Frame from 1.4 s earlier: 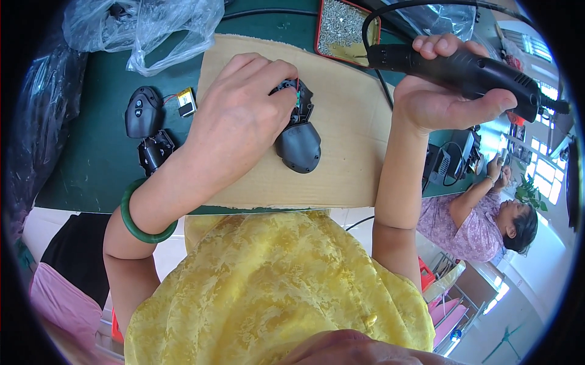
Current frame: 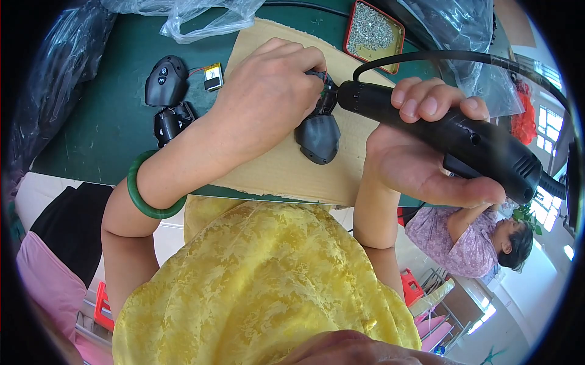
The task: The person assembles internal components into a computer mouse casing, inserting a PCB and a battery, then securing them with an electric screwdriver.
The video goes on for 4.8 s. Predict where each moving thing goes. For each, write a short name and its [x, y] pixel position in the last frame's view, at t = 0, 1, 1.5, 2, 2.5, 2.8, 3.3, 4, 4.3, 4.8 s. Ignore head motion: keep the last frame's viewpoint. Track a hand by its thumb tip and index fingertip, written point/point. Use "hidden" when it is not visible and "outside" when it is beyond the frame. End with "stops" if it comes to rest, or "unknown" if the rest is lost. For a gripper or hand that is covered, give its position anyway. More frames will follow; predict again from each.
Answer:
black electric screwdriver: [443, 130] [441, 127] [472, 147] [469, 148] [471, 151] [469, 152] [468, 143] [466, 145] [469, 148] [470, 134]
open black mouse casing: [317, 119] [318, 119] [318, 119] [319, 117] [319, 122] [318, 120] [317, 113] [315, 107] stops
small green circuit board: [324, 91] [322, 92] [321, 93] [317, 85] [309, 94] [312, 93] [317, 86] [315, 79] [320, 79] [315, 77]
right hand: [491, 222]/[475, 107] [495, 220]/[477, 105] [515, 232]/[516, 146] [512, 232]/[516, 146] [512, 238]/[516, 151] [508, 238]/[513, 150] [507, 229]/[508, 140] [504, 228]/[506, 139] [502, 224]/[504, 136] [497, 207]/[488, 111]

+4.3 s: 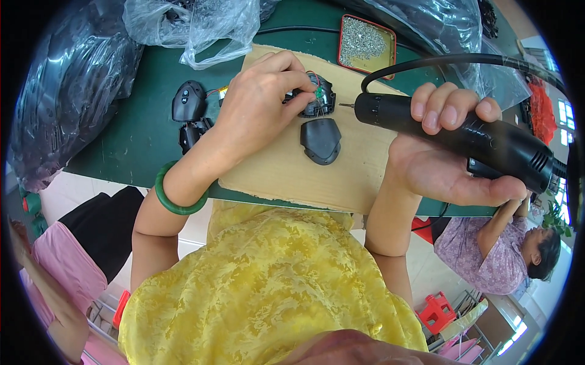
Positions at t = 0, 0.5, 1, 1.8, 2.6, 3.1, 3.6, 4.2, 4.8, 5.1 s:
black electric screwdriver: [452, 130] [457, 120] [459, 101] [473, 102] stops
open black mouse casing: [319, 120] [317, 120] [317, 123] [317, 119] [319, 119] [321, 120] [323, 119] [329, 123] [327, 110] [332, 109]
small green circuit board: [319, 94] [313, 93] [316, 96] [321, 89] [326, 90] [331, 89] [335, 88] [338, 102] [334, 86] [338, 89]
left hand: [306, 97]/[304, 90] [299, 94]/[302, 73] [299, 100]/[293, 81] [308, 92]/[319, 70] [318, 92]/[321, 68] [319, 95]/[325, 68] [326, 91]/[328, 63] [330, 96]/[333, 71] [321, 90]/[321, 62] [327, 94]/[325, 63]
right hand: [515, 217]/[491, 108] [508, 199]/[474, 90] [483, 111]/[503, 79] [322, 105]/[340, 94] [337, 100]/[345, 94] [341, 94]/[352, 87] [338, 94]/[351, 85] [351, 78]/[363, 61] [341, 98]/[383, 64] [349, 100]/[393, 73]

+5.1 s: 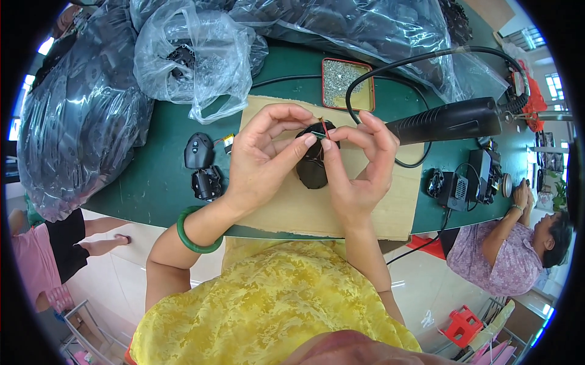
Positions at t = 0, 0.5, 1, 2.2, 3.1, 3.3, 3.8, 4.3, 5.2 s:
open black mouse casing: [314, 152] [318, 152] [326, 155] [322, 146] [321, 146] [317, 145] [321, 149] [317, 150] [313, 153]
small green circuit board: [318, 134] [319, 137] [332, 140] [324, 131] [323, 130] [318, 128] [324, 129] [321, 129] [320, 132]
left hand: [309, 140]/[305, 113] [314, 143]/[315, 116] [324, 148]/[322, 124] [320, 140]/[321, 119] [317, 137]/[319, 122] [313, 133]/[315, 117] [316, 136]/[323, 113] [312, 135]/[319, 117] [309, 135]/[316, 117]
right hand: [330, 141]/[361, 113] [330, 142]/[356, 126] [341, 144]/[351, 128] [334, 133]/[354, 128] [331, 134]/[337, 125] [327, 133]/[335, 121] [333, 132]/[338, 124] [331, 134]/[333, 122] [322, 139]/[330, 125]

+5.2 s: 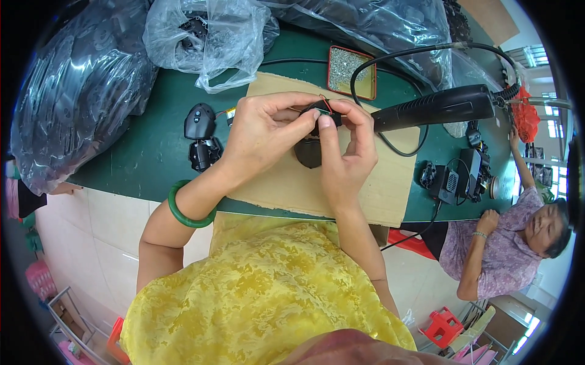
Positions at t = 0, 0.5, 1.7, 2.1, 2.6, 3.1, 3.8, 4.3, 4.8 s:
small green circuit board: [323, 112] [322, 111] [322, 111] [323, 112] [320, 109] [314, 114] [306, 119] stops
left hand: [313, 114]/[320, 99] [314, 119]/[319, 100] [315, 112]/[322, 97] [314, 116]/[322, 98] [314, 111]/[320, 100] [300, 115]/[293, 107] [297, 114]/[302, 107] [299, 123]/[303, 114] [297, 122]/[300, 113]
right hand: [324, 119]/[333, 106] [328, 114]/[334, 111] [327, 114]/[336, 112] [327, 112]/[340, 109] [324, 111]/[335, 106] [308, 109]/[315, 104] [434, 108]/[477, 112] [423, 95]/[449, 83] [421, 102]/[450, 88]

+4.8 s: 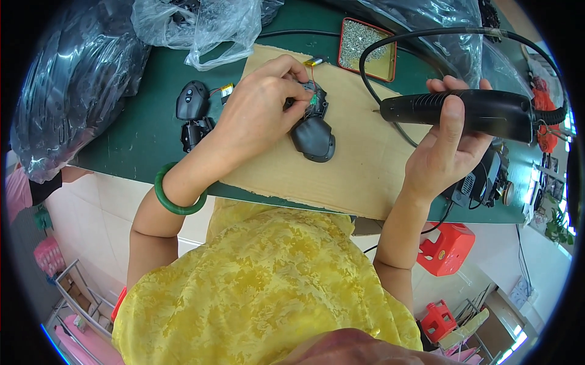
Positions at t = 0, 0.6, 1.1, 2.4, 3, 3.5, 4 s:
black electric screwdriver: [455, 110] [458, 132] [447, 129] [462, 158] [458, 158] [444, 132] [428, 116]
left hand: [302, 103]/[306, 92] [301, 97]/[304, 90] [306, 100]/[308, 91] [323, 120]/[333, 113] [321, 120]/[332, 112] [298, 106]/[305, 94] [303, 102]/[307, 95]
right hand: [448, 96]/[482, 84] [455, 105]/[483, 92] [461, 111]/[487, 81] [517, 181]/[530, 128] [515, 179]/[529, 134] [525, 200]/[503, 109] [500, 148]/[477, 77]

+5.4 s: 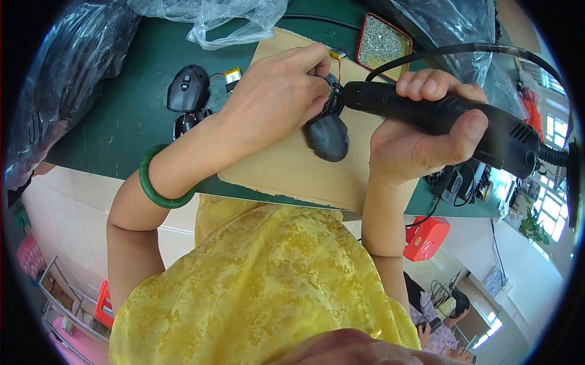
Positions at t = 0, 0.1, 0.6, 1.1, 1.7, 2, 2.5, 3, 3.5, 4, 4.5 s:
black electric screwdriver: [441, 117] [439, 116] [436, 111] [463, 128] [470, 93] [466, 88] [488, 144] [478, 158] [459, 138] [430, 115] [427, 112]
right hand: [490, 133]/[462, 87] [489, 136]/[458, 87] [484, 127]/[453, 85] [506, 137]/[485, 104] [489, 75]/[481, 71] [489, 73]/[479, 64] [538, 184]/[532, 139] [533, 229]/[534, 164] [517, 181]/[507, 121] [493, 140]/[464, 80] [480, 128]/[467, 75]

